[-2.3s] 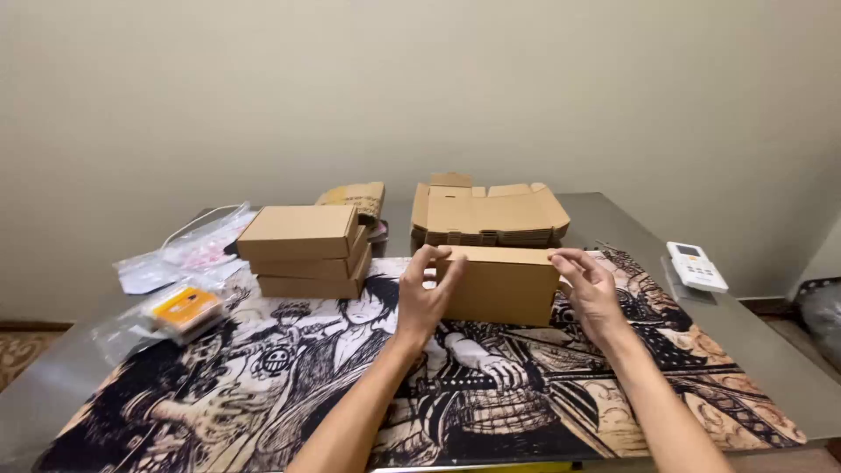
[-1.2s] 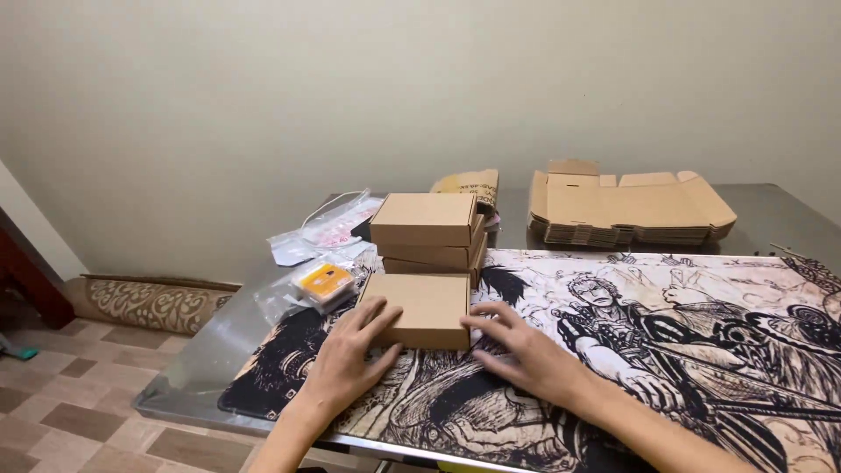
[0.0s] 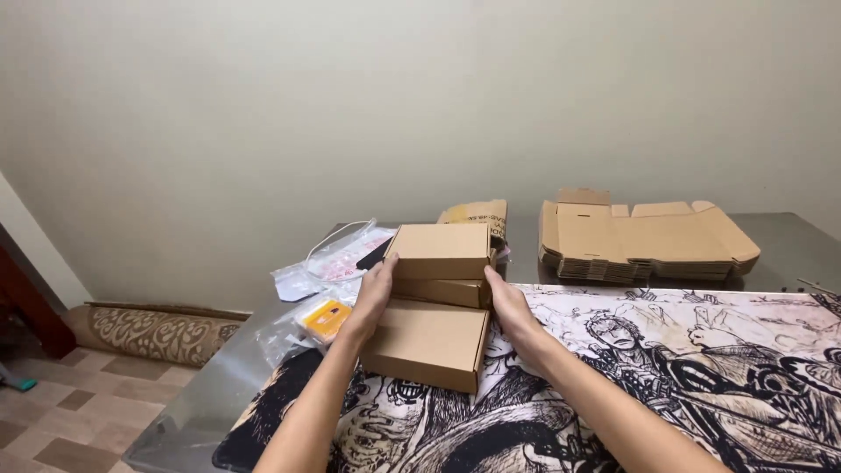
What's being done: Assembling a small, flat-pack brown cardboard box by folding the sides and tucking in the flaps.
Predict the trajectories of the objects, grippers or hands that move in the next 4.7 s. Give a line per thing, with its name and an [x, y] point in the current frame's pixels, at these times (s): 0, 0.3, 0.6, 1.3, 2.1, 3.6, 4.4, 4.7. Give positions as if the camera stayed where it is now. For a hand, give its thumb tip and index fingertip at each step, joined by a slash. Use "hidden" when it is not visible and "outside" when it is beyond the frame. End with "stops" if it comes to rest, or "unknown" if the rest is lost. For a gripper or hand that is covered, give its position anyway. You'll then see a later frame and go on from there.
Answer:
flat unfolded cardboard box blank: [644, 236] [644, 236] [644, 236] [644, 236] [644, 236] [641, 218] stops
left hand: [402, 254]/[400, 264] [396, 258]/[393, 265] [395, 261]/[393, 268] [399, 250]/[380, 248] [580, 305]/[565, 297] [590, 291]/[576, 261] [609, 252]/[574, 231] [545, 241]/[547, 239]
right hand: [483, 267]/[485, 279] [462, 267]/[489, 250] [470, 293]/[489, 255] [533, 265]/[530, 257] [595, 262]/[595, 265] [623, 229]/[622, 227] [615, 232]/[617, 234] [609, 257]/[608, 262]

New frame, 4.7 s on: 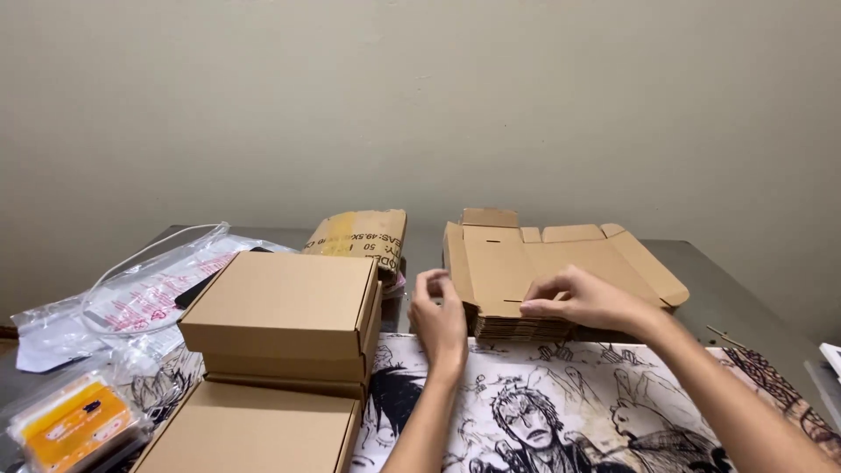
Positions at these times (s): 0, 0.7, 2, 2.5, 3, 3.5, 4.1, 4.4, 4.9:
flat unfolded cardboard box blank: [559, 267] [569, 263] [826, 308] outside outside outside outside outside outside
left hand: [445, 279]/[448, 274] [466, 290]/[464, 272] [550, 332]/[559, 319] outside/[554, 453] [571, 465]/[542, 444] outside outside outside outside/[559, 464]
right hand: [522, 312]/[521, 315] [487, 297]/[483, 289] unknown

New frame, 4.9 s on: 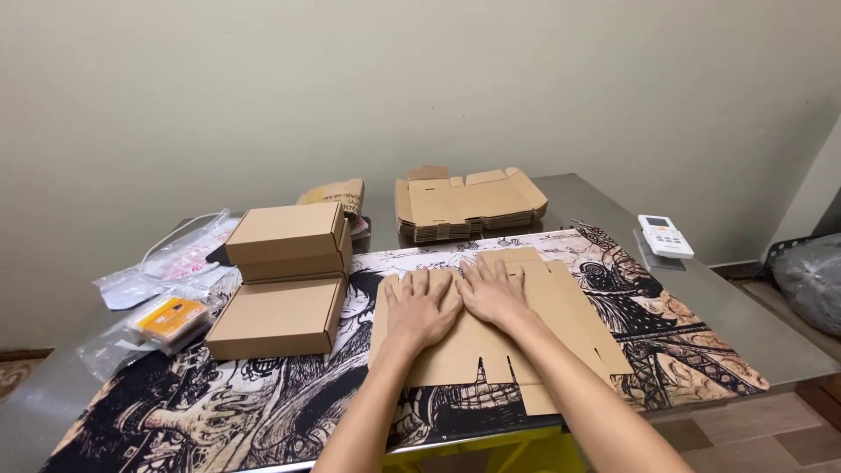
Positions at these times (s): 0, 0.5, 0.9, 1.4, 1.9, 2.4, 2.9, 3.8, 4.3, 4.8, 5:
flat unfolded cardboard box blank: [493, 326] [487, 331] [493, 328] [493, 333] [488, 318] [486, 308] [488, 308] [485, 316] stops
left hand: [462, 296]/[450, 275] [437, 306]/[423, 284] [476, 304]/[466, 282] [429, 322]/[405, 289] [432, 309]/[408, 282] [432, 297]/[409, 275] [467, 316]/[457, 292] [432, 342]/[417, 305] stops
right hand: [456, 281]/[463, 264] [524, 285]/[537, 266] [472, 291]/[478, 273] [532, 296]/[549, 269] [527, 285]/[542, 266] [527, 308]/[548, 287] [490, 319]/[496, 294] [423, 300]/[426, 275] [472, 283]/[473, 263] [469, 271]/[475, 253] [482, 270]/[489, 253]

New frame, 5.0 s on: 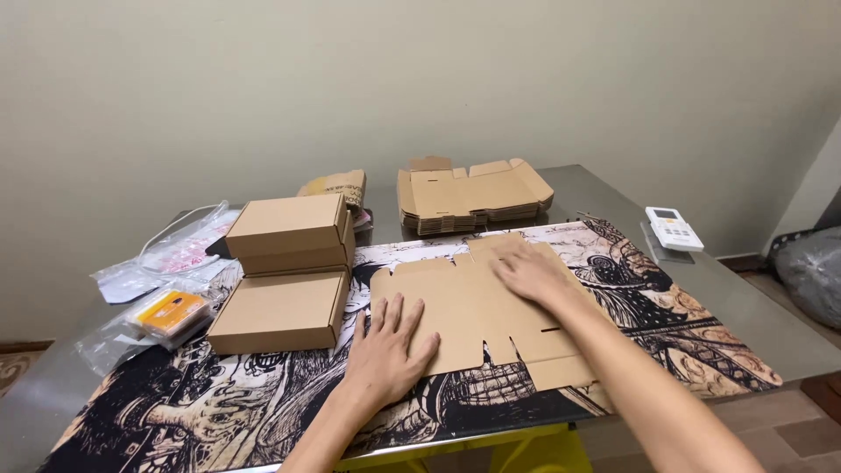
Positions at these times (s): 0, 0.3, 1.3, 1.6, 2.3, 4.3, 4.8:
flat unfolded cardboard box blank: [491, 309] [494, 315] [491, 313] [489, 315] [492, 321] [515, 299] [514, 295]
left hand: [437, 334]/[421, 297] [438, 336]/[423, 300] [436, 336]/[423, 305] [438, 345]/[438, 317] [456, 377]/[440, 327] [426, 277]/[405, 256] [421, 275]/[411, 250]
right hand: [489, 261]/[495, 244] [530, 277]/[545, 251] [486, 343]/[481, 304] [529, 352]/[522, 309] [543, 364]/[535, 320] unknown

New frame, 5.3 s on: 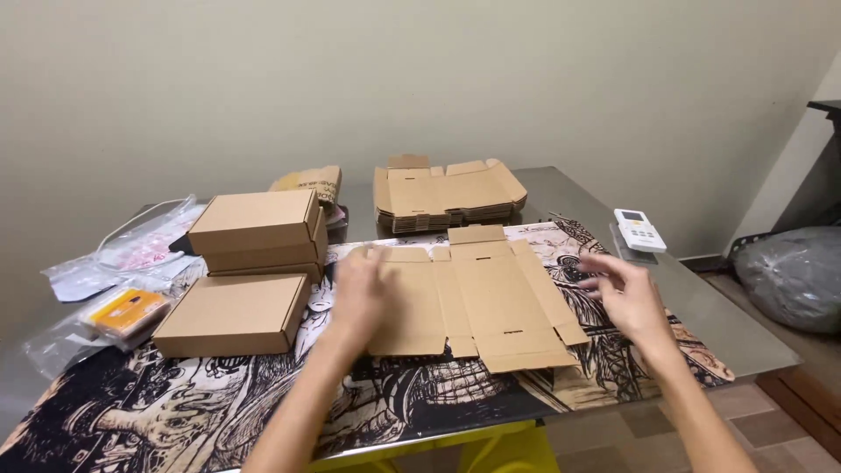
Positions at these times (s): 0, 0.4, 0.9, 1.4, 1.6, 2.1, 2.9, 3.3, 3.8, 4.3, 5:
flat unfolded cardboard box blank: [460, 296] [455, 299] [435, 299] [436, 298] [436, 298] [442, 303] [441, 302] [437, 300] [436, 296] [437, 296] [463, 308]
left hand: [394, 273]/[386, 249] [514, 366]/[480, 304] [491, 362]/[471, 304] [491, 363]/[477, 308] [491, 363]/[477, 309] [489, 367]/[482, 310] [484, 381]/[488, 328] [476, 341]/[480, 333] [484, 345]/[473, 334] [481, 320]/[466, 309] [506, 386]/[519, 379]
right hand: [600, 280]/[580, 257] [595, 301]/[602, 293] [547, 338]/[535, 308] [547, 315]/[542, 311] [536, 305]/[537, 296] [516, 258]/[517, 228] [519, 258]/[483, 222] [487, 256]/[489, 250] [507, 240]/[495, 224] [503, 244]/[502, 218] [504, 254]/[504, 253]

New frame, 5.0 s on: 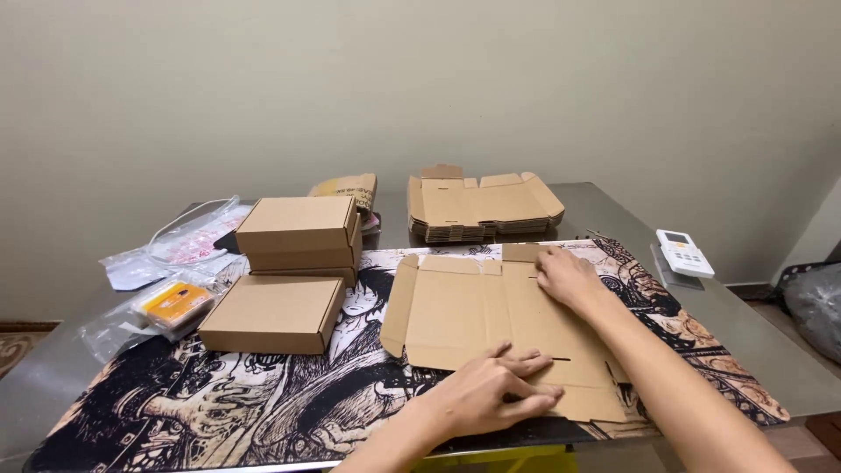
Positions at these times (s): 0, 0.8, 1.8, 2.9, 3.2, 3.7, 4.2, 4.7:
flat unfolded cardboard box blank: [499, 322] [502, 320] [498, 315] [520, 296] [522, 297] [529, 295] [555, 307] [537, 309]
left hand: [548, 406]/[560, 399] [508, 336]/[498, 348] [430, 343]/[431, 335] [430, 358]/[423, 325] [425, 344]/[421, 326] [438, 353]/[441, 316] [442, 351]/[466, 307] [429, 324]/[453, 316]
right hand: [542, 270]/[541, 269] [502, 271]/[490, 257] [500, 280]/[461, 253] [457, 291]/[414, 258] [453, 285]/[409, 260] [441, 283]/[421, 266] [499, 307]/[492, 281] [539, 284]/[530, 284]

